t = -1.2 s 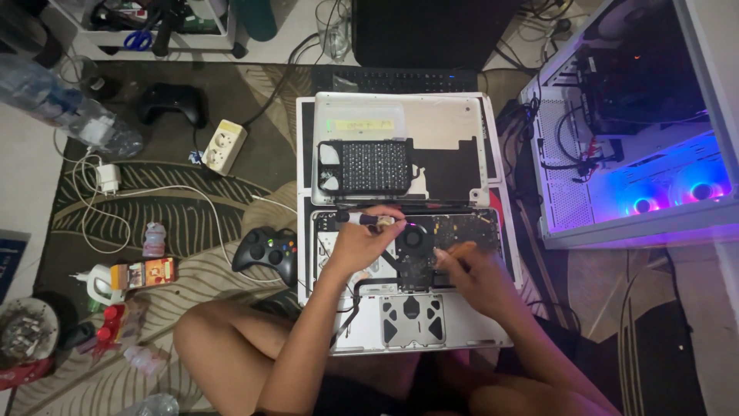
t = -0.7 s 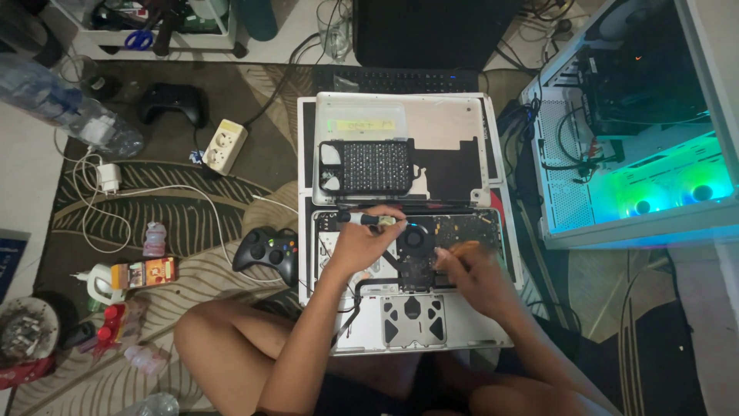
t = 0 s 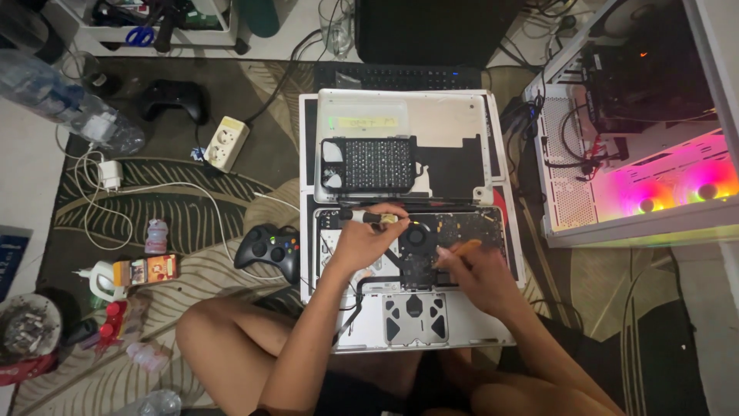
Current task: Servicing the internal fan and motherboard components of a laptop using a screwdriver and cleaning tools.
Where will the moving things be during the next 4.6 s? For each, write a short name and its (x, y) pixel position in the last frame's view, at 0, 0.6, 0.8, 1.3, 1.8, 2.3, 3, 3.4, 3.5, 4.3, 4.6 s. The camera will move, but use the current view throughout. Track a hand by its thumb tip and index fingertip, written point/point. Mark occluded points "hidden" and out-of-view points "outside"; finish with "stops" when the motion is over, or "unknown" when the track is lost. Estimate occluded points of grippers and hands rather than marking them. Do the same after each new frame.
right hand: (438, 254)/(446, 270) (447, 247)/(446, 259) (451, 243)/(449, 251) (453, 237)/(448, 251) (452, 237)/(446, 245) (453, 243)/(455, 258) (453, 245)/(453, 249) (449, 247)/(450, 251) (449, 247)/(449, 249) (453, 247)/(453, 264) (455, 246)/(456, 261)

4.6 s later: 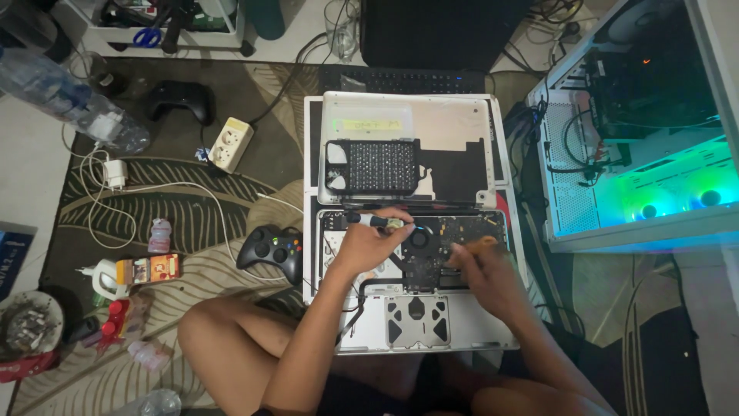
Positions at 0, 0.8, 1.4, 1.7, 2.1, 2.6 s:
right hand: (458, 250)/(458, 265) (457, 248)/(456, 264) (459, 245)/(458, 250) (458, 246)/(458, 262) (457, 246)/(455, 247) (464, 244)/(463, 236)

